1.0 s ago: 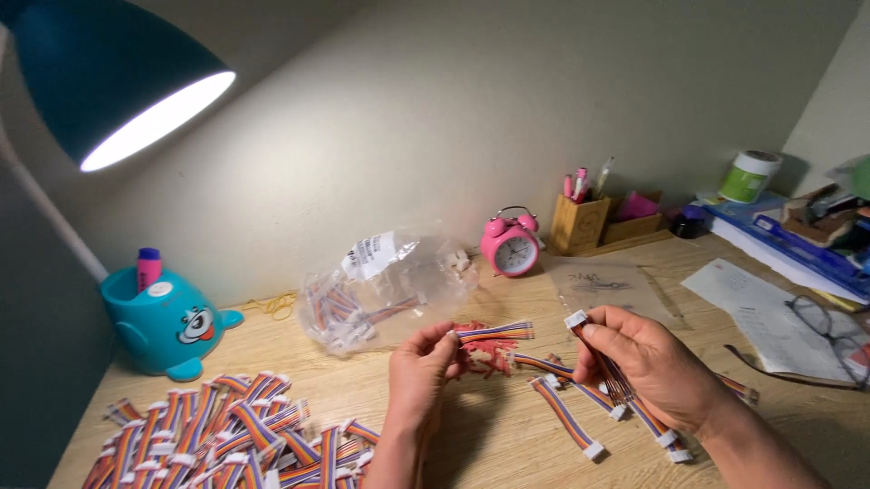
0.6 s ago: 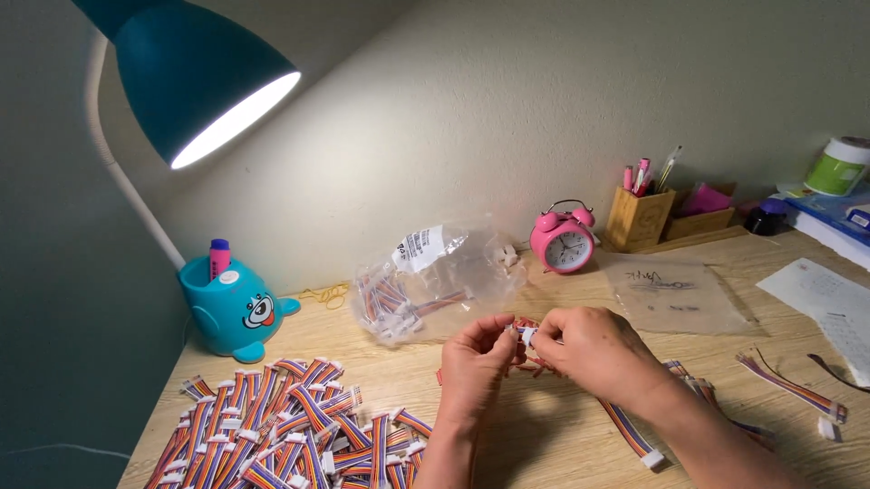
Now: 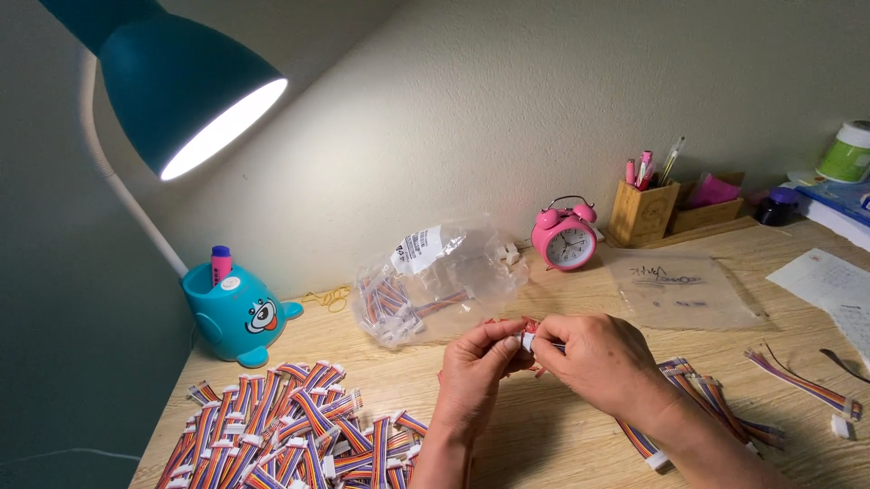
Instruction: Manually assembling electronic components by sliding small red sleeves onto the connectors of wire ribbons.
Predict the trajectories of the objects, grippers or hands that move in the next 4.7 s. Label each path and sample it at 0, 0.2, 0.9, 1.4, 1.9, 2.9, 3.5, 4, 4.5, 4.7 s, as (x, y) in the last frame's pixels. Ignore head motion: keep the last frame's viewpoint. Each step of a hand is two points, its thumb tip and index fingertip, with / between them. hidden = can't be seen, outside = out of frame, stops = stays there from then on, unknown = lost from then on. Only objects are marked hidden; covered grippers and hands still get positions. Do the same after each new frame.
multicolored wire ribbon: (536, 344) (542, 349) (552, 344) (546, 352) (526, 353) (502, 313) (507, 314) (515, 314) (531, 337) (530, 337)
white plastic connector housing: (527, 341) (530, 346) (542, 342) (539, 350) (502, 347) (468, 322) (477, 328) (483, 327) (515, 335) (515, 335)
small red sleeve: hidden hidden hidden hidden hidden hidden (545, 331) (540, 333) (521, 334) hidden
left hand: (517, 341)/(522, 324) (523, 344)/(527, 331) (520, 344)/(523, 334) (514, 340)/(516, 329) (504, 349)/(502, 334) (467, 319)/(472, 321) (477, 329)/(481, 321) (484, 329)/(488, 322) (514, 335)/(523, 331) (516, 337)/(523, 330)
right hand: (542, 339)/(538, 355) (542, 342)/(543, 363) (555, 338)/(562, 361) (551, 351)/(559, 367) (527, 358)/(515, 344) (548, 359)/(560, 363) (549, 334)/(544, 325) (541, 342)/(537, 330) (528, 338)/(524, 333) (534, 350)/(522, 341)

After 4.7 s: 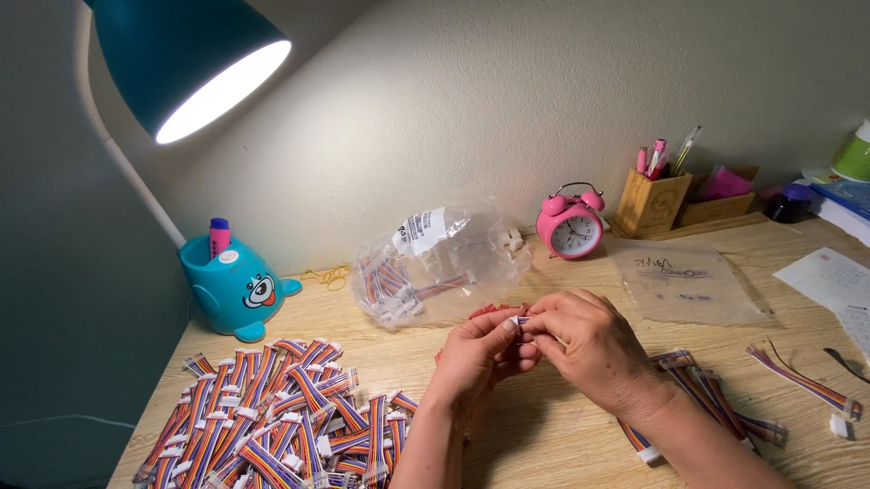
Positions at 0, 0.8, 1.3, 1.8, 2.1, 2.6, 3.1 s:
multicolored wire ribbon: (531, 323) (541, 328) (519, 298) (519, 298) (521, 297) (524, 299) (526, 318)
white plastic connector housing: (517, 321) (525, 324) (485, 311) (485, 311) (486, 310) (490, 310) (505, 319)
small red sleeve: hidden hidden (539, 376) (532, 363) (539, 338) (536, 325) (525, 325)
left hand: (518, 322)/(525, 316) (525, 328)/(520, 317) (487, 312)/(485, 306) (485, 313)/(480, 305) (485, 312)/(481, 305) (488, 312)/(483, 305) (505, 319)/(506, 312)
right hand: (535, 336)/(524, 327) (544, 337)/(522, 288) (557, 374)/(548, 374) (534, 372)/(548, 375) (542, 336)/(546, 350) (541, 327)/(530, 320) (535, 330)/(528, 323)

